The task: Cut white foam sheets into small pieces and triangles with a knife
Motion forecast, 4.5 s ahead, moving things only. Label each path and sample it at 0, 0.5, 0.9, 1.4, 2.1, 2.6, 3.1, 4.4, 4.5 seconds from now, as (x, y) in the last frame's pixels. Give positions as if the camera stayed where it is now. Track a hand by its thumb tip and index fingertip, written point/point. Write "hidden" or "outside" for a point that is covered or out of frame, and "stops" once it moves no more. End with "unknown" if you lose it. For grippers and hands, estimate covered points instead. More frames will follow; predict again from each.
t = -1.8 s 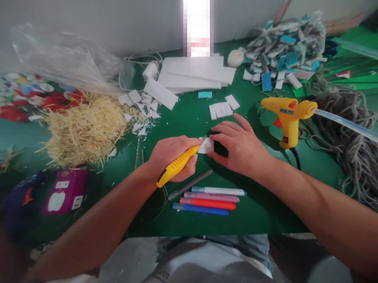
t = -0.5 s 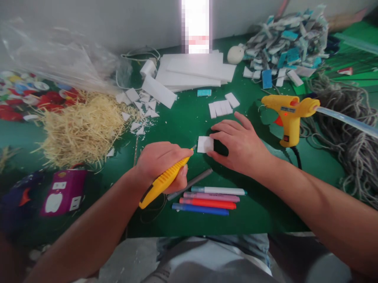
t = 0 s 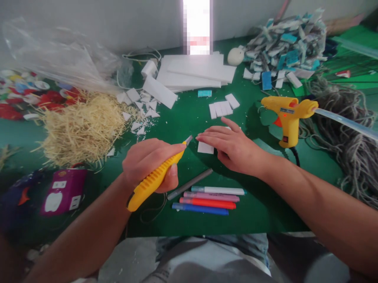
yellow utility knife: (157, 177) (167, 170) (178, 170) (179, 170) (178, 171) (176, 175) (171, 180) (161, 182) (156, 180)
left hand: (174, 161)/(190, 150) (183, 163)/(198, 153) (192, 160)/(207, 155) (193, 161)/(210, 155) (194, 160)/(206, 156) (190, 161)/(204, 160) (188, 165)/(203, 163) (178, 170)/(194, 165) (173, 168)/(190, 160)
right hand: (220, 149)/(194, 142) (210, 152)/(204, 142) (211, 149)/(205, 143) (211, 150)/(205, 143) (211, 149)/(206, 143) (212, 149)/(206, 143) (212, 149)/(206, 144) (215, 149)/(206, 145) (219, 150)/(204, 142)

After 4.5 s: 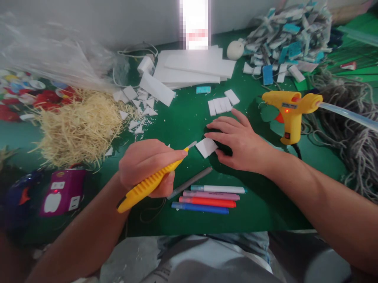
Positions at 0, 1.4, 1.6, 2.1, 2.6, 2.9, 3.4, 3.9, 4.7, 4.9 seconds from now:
yellow utility knife: (152, 181) (179, 164) (180, 164) (177, 164) (179, 162) (181, 163) (177, 166) (175, 169) (168, 174) (166, 173)
left hand: (171, 168)/(188, 160) (194, 152)/(203, 144) (195, 151)/(204, 145) (191, 150)/(201, 143) (193, 150)/(203, 143) (195, 151)/(204, 144) (190, 154)/(205, 147) (190, 155)/(203, 150) (183, 161)/(197, 156) (180, 161)/(199, 156)
right hand: (219, 148)/(202, 140) (213, 145)/(200, 124) (213, 146)/(201, 124) (213, 145)/(201, 125) (213, 146)/(201, 127) (211, 146)/(209, 139) stops

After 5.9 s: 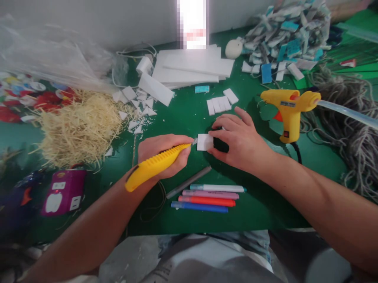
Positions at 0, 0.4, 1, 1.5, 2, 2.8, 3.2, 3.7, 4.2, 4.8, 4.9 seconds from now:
yellow utility knife: (157, 164) (174, 155) (178, 158) (178, 160) (176, 161) (177, 159) (178, 160) (178, 159) stops
left hand: (187, 145)/(193, 143) (199, 141)/(202, 136) (200, 142)/(204, 137) (200, 145)/(207, 140) (197, 144)/(205, 142) (200, 146)/(205, 139) (202, 146)/(204, 139) (200, 143)/(205, 138) (200, 140)/(205, 138) stops

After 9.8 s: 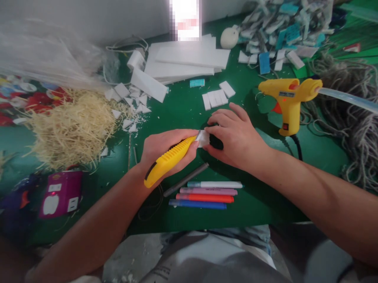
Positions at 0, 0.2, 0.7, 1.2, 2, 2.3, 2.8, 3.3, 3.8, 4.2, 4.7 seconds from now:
yellow utility knife: (170, 160) (168, 156) (166, 158) (165, 159) (166, 161) (164, 162) (160, 160) (163, 159) (164, 163) (164, 159) (164, 155)
left hand: (195, 140)/(201, 139) (194, 139)/(199, 137) (192, 140)/(198, 138) (193, 140)/(199, 139) (192, 141)/(196, 137) (192, 141)/(195, 138) (190, 141)/(193, 137) (189, 140)/(194, 136) (190, 144)/(194, 139) (192, 141)/(196, 140) (194, 136)/(197, 135)
right hand: (206, 143)/(205, 139) (206, 143)/(204, 139) (207, 143)/(204, 139) (206, 143)/(204, 139) (206, 143)/(204, 139) (206, 143)/(204, 139) (205, 143)/(204, 138) (205, 143)/(204, 138) (206, 143)/(203, 138) (203, 144)/(197, 133) (200, 142)/(199, 136)

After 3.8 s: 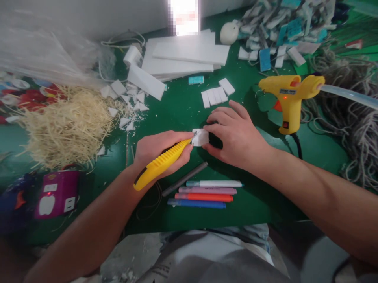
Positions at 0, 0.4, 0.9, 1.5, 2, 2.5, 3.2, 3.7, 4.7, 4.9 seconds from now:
yellow utility knife: (162, 162) (162, 158) (162, 154) (164, 155) (161, 156) (159, 158) (149, 163) (159, 156) (160, 154) (165, 154)
left hand: (189, 143)/(193, 138) (191, 140)/(195, 138) (193, 135)/(196, 134) (193, 137)/(196, 137) (192, 138)/(197, 139) (192, 139)/(198, 141) (186, 143)/(191, 146) (192, 137)/(196, 136) (192, 137)/(194, 135) (195, 137)/(198, 136)
right hand: (205, 142)/(202, 137) (202, 143)/(196, 132) (199, 141)/(198, 135) stops

